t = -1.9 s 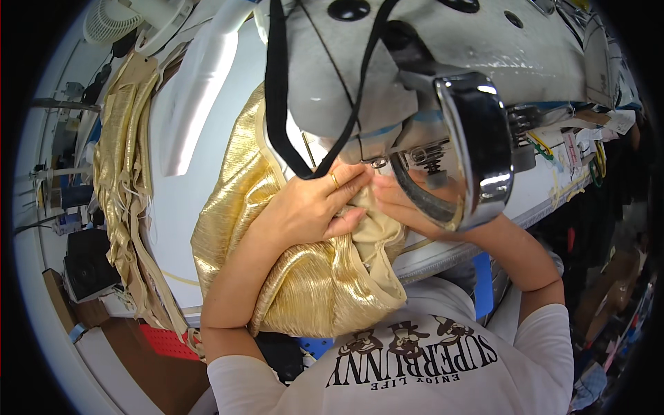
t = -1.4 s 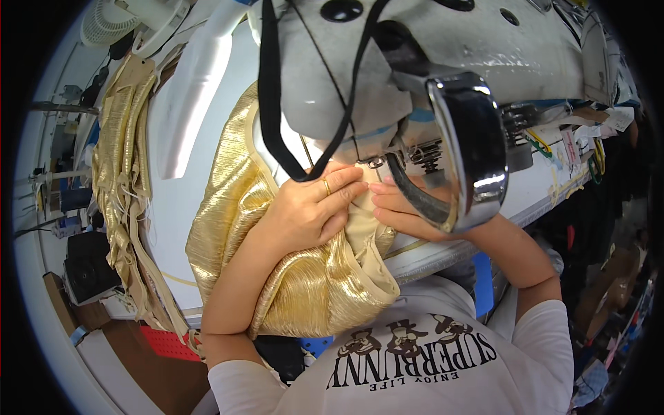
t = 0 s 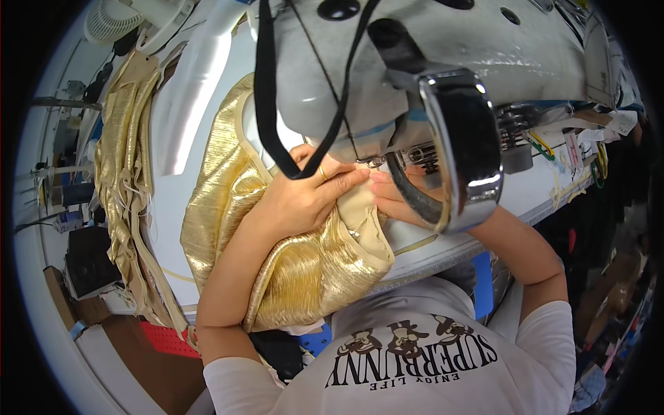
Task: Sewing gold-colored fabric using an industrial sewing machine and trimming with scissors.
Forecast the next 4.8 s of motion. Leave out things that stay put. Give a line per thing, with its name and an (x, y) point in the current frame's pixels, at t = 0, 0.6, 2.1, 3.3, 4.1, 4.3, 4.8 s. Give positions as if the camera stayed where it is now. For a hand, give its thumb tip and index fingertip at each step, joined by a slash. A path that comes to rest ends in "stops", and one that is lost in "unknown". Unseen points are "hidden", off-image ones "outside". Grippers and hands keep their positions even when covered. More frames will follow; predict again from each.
gold garment with beige lining: (293, 254) (235, 217) (269, 215) (297, 258) (291, 242) stops
left hand: (336, 194)/(360, 172) (336, 183)/(342, 172) (355, 209)/(371, 181) (352, 202)/(368, 177) (346, 196)/(366, 167) (351, 194)/(368, 170) (341, 197)/(369, 169)
right hand: (395, 204)/(381, 198) (370, 262)/(345, 245) (405, 215)/(390, 171) (392, 212)/(385, 188) (394, 212)/(376, 180) stops

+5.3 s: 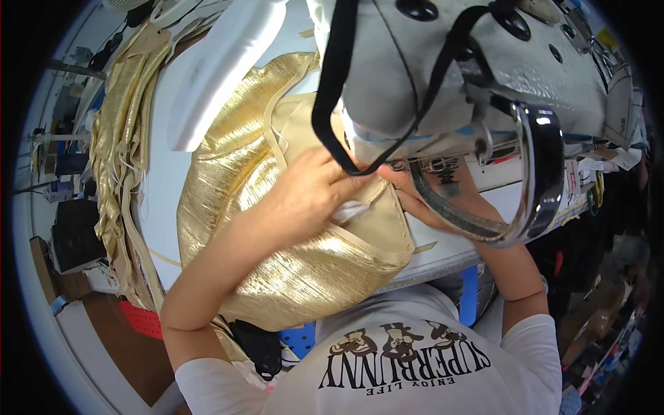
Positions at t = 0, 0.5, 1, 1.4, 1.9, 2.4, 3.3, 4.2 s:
gold garment with beige lining: (259, 187) (266, 205) (268, 204) (267, 204) (264, 199) (271, 199) (264, 195) (268, 194)
left hand: (352, 201)/(369, 172) (353, 216)/(382, 184) (350, 215)/(375, 186) (350, 214)/(376, 187) (352, 208)/(362, 170) (364, 210)/(371, 170) (362, 204)/(372, 173) (352, 210)/(370, 184)
right hand: (400, 198)/(382, 169) (401, 212)/(393, 177) (403, 214)/(380, 189) (404, 215)/(385, 183) (393, 203)/(375, 188) (395, 205)/(386, 191) (398, 202)/(381, 188) (396, 199)/(385, 188)

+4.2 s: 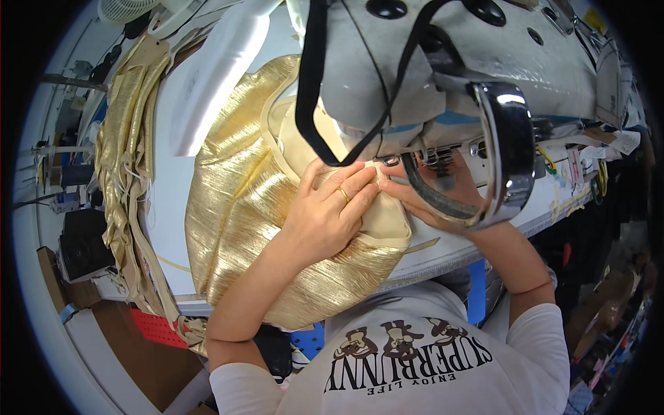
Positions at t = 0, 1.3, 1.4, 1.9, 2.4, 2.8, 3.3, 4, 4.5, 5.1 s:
gold garment with beige lining: (272, 197) (260, 176) (259, 173) (258, 163) (253, 158) (264, 177) (262, 173) (271, 185) (295, 198) (299, 224)
left hand: (355, 210)/(371, 183) (345, 192)/(369, 167) (341, 188)/(366, 165) (338, 187)/(365, 162) (338, 183)/(360, 165) (357, 212)/(367, 193) (350, 201)/(360, 183) (251, 155)/(241, 135) (369, 304)/(373, 296) (271, 184)/(264, 167)
right hand: (398, 197)/(387, 187) (396, 195)/(388, 184) (395, 191)/(387, 181) (397, 207)/(380, 179) (393, 200)/(378, 169) (395, 213)/(381, 191) (392, 208)/(381, 182) (393, 185)/(375, 159) (387, 237)/(368, 200) (378, 268)/(374, 247)

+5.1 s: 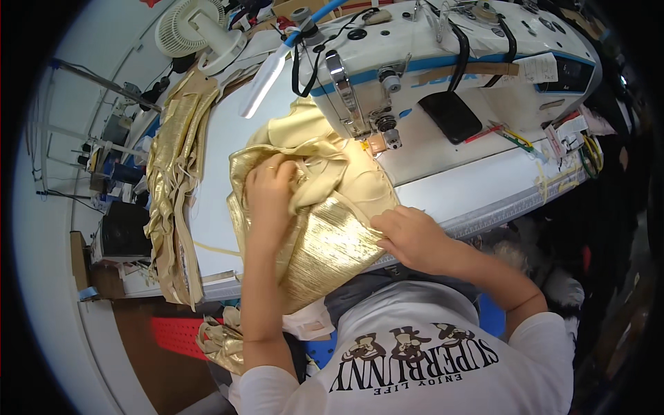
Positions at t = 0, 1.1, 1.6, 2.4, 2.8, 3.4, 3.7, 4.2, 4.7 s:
gold garment with beige lining: (313, 207) (325, 202) (299, 194) (292, 186) stops
left hand: (295, 180)/(290, 167) (311, 170)/(317, 153) (359, 213)/(384, 190) (347, 197)/(369, 174) (346, 195)/(367, 165) (353, 192)/(368, 167) (357, 190)/(368, 167) (356, 189)/(371, 162) (357, 192)/(373, 164)
right hand: (379, 247)/(373, 227) (377, 250)/(374, 232) (410, 209)/(393, 182) (395, 216)/(388, 205) (395, 215)/(389, 206) (396, 214)/(401, 211) (396, 213)/(399, 209) stops

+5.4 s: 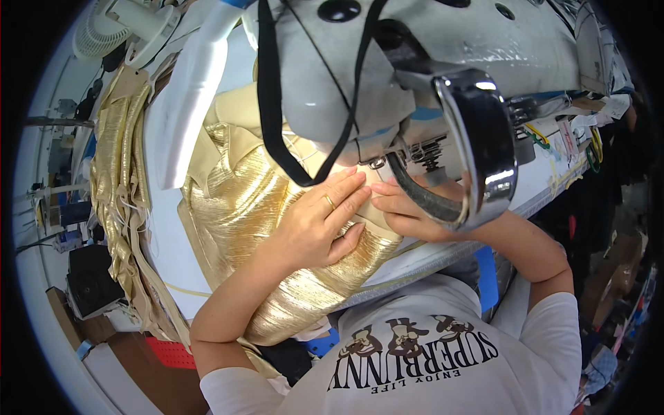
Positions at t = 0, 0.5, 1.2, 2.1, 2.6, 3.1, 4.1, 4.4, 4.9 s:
gold garment with beige lining: (265, 202) (267, 201) (255, 181) (242, 174) (252, 202) (260, 203) (254, 184) (251, 183) (238, 171)
left hand: (355, 224)/(366, 187) (353, 224)/(373, 183) (337, 202)/(361, 172) (345, 201)/(335, 191) (352, 218)/(342, 195) (356, 216)/(367, 180) (345, 201)/(356, 181) (341, 201)/(356, 182) (331, 169)/(335, 154)
right hand: (402, 218)/(402, 216) (404, 222)/(394, 216) (396, 215)/(378, 202) (389, 194)/(369, 178) (399, 220)/(391, 213) (401, 221)/(393, 216) (393, 210)/(383, 207) (393, 209)/(381, 205) (383, 192)/(370, 177)

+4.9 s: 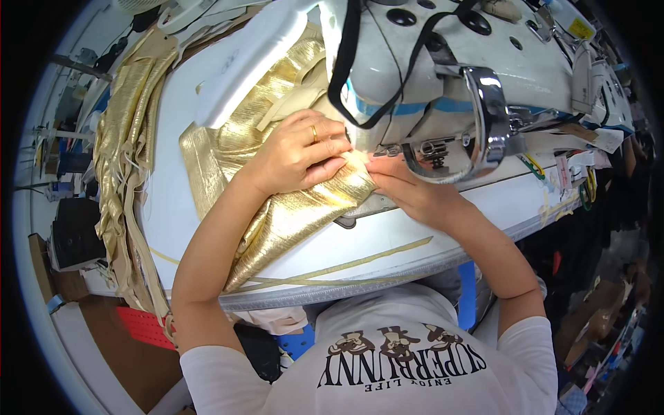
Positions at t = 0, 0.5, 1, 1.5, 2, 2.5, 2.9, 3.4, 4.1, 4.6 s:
gold garment with beige lining: (249, 147) (266, 161) (283, 232) (285, 232) (277, 238) (304, 266) (306, 259) (305, 251) (301, 238) (297, 229)
left hand: (338, 163)/(345, 149) (231, 136)/(219, 126) (324, 344)/(318, 336) (392, 233)/(393, 205) (327, 221)/(336, 209) (360, 218)/(372, 191) (353, 225)/(374, 198) (344, 216)/(371, 197) (337, 196)/(369, 177) (330, 189)/(367, 172)
right hand: (382, 194)/(373, 178) (343, 258)/(328, 251) (308, 257)/(284, 230) (373, 273)/(365, 249) (374, 273)/(364, 266) (381, 272)/(375, 256) (397, 203)/(380, 179) (395, 217)/(387, 207) (394, 214)/(385, 204) (397, 214)/(386, 209)

